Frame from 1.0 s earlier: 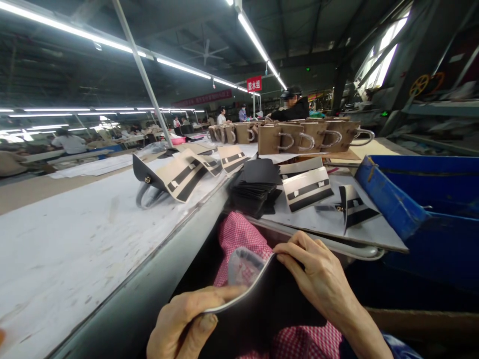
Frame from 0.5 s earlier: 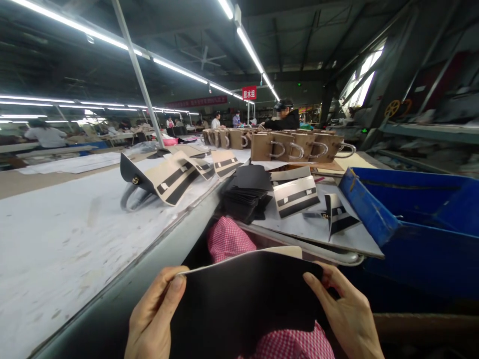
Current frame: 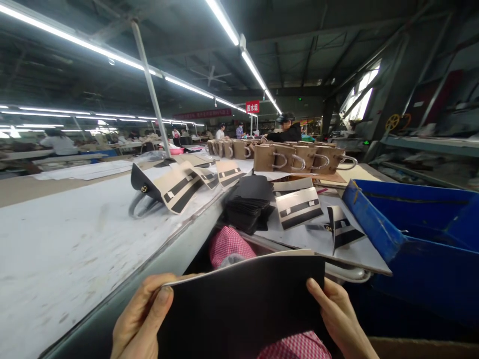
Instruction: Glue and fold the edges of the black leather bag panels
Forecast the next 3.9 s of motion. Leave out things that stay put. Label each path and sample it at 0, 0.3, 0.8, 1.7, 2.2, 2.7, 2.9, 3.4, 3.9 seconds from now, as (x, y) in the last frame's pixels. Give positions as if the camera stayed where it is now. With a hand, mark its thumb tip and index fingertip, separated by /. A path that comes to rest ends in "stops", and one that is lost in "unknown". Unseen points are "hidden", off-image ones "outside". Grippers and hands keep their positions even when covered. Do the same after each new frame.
black and beige lined bag panel with handle: (243, 302) (254, 284) (250, 273) (246, 293) (246, 295) (249, 288) (254, 289) (257, 291) (263, 294)
left hand: (164, 283)/(170, 284) (188, 277)/(199, 277) (219, 260)/(232, 263) (214, 288)/(225, 284) (214, 287)/(223, 293) (225, 277)/(235, 281) (239, 266)/(256, 251) (236, 266)/(246, 270) (243, 278)/(251, 264)
right hand: (307, 279)/(295, 285) (295, 261)/(290, 258) (272, 247)/(270, 249) (275, 246)/(275, 258) (273, 246)/(277, 260) (272, 249)/(277, 264) (270, 250)/(275, 263) (268, 252)/(276, 263) (271, 238)/(274, 252)

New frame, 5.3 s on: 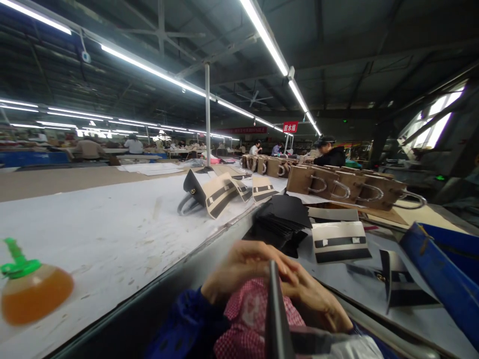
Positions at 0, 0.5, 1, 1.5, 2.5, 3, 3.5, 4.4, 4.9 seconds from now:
black and beige lined bag panel with handle: (275, 314) (253, 310) (252, 319) (256, 307) (266, 302) (262, 298) (260, 304) (265, 318) (253, 324)
left hand: (271, 273)/(277, 272) (225, 268)/(226, 250) (242, 271)/(244, 257) (243, 288)/(240, 270) (237, 286)/(228, 322) (248, 267)/(256, 249) (246, 262)/(249, 279) (266, 281)/(258, 281) (249, 270)/(249, 268)

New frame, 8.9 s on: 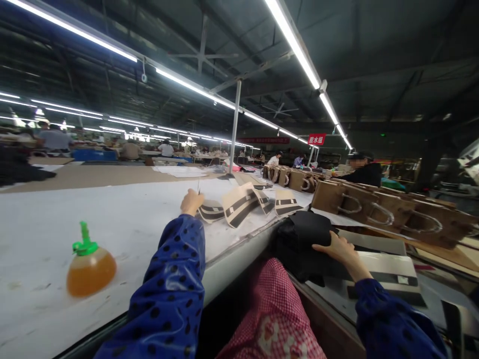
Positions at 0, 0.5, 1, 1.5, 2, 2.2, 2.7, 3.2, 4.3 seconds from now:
beige and black striped bag panel with handle: (209, 207) (223, 217) (257, 240) (314, 324) (323, 311) (319, 314) (294, 309) (294, 320) (322, 325)
black lining sheet: (305, 231) (314, 242) (377, 356) outside outside outside outside outside outside
right hand: (318, 241)/(328, 234) (326, 231)/(330, 230) (400, 335)/(389, 326) outside (319, 344)/(300, 327) (318, 347)/(296, 323) (322, 349)/(295, 324) (318, 358)/(290, 331) (329, 335)/(332, 347)

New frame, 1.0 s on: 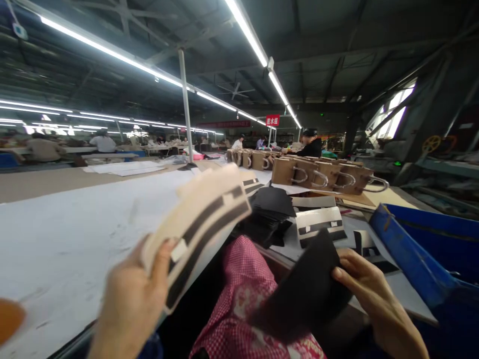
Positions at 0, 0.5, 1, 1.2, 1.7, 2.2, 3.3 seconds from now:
beige and black striped bag panel with handle: (201, 224) (262, 286) (265, 275) (266, 278) (247, 279) (248, 291) (258, 294)
black lining sheet: (303, 289) (256, 341) (241, 327) (237, 330) (236, 333) (229, 343) (255, 337)
left hand: (188, 247)/(190, 253) (248, 288)/(253, 277) (252, 294)/(261, 270) (258, 307)/(261, 272) (255, 316)/(260, 273) (235, 324)/(261, 296) (233, 307)/(248, 296)
right hand: (324, 265)/(319, 260) (262, 327)/(263, 317) (265, 297)/(249, 290) (265, 299)/(246, 288) (269, 300)/(246, 289) (267, 308)/(242, 297) (274, 287)/(277, 294)

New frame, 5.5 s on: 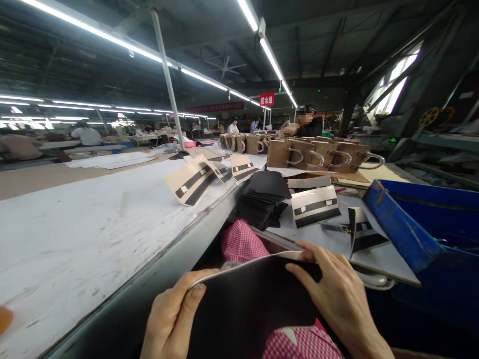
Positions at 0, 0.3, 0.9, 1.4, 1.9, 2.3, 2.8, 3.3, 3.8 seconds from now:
beige and black striped bag panel with handle: (251, 262) (281, 249) (278, 236) (276, 239) (274, 251) (275, 245) (290, 244) (209, 282) (231, 285)
black lining sheet: (251, 304) (252, 288) (258, 281) (275, 275) (276, 292) (279, 285) (289, 294) hidden hidden
right hand: (294, 259)/(295, 247) (328, 274)/(331, 282) (318, 264)/(310, 257) (306, 260)/(301, 257) (309, 247)/(309, 264) (301, 253)/(303, 268) (304, 262)/(305, 278) (307, 249)/(286, 253) (263, 254)/(273, 265)

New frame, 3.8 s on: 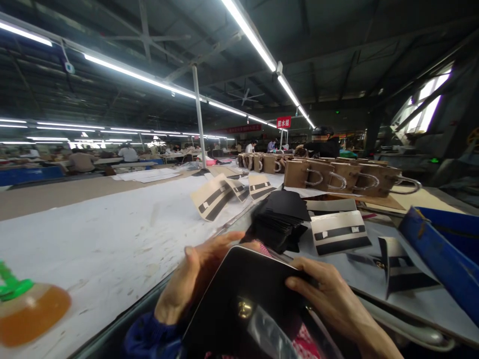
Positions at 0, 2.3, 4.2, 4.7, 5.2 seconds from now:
beige and black striped bag panel with handle: (251, 304) (249, 289) hidden hidden hidden
right hand: (283, 276)/(293, 290) (282, 253)/(283, 270) unknown

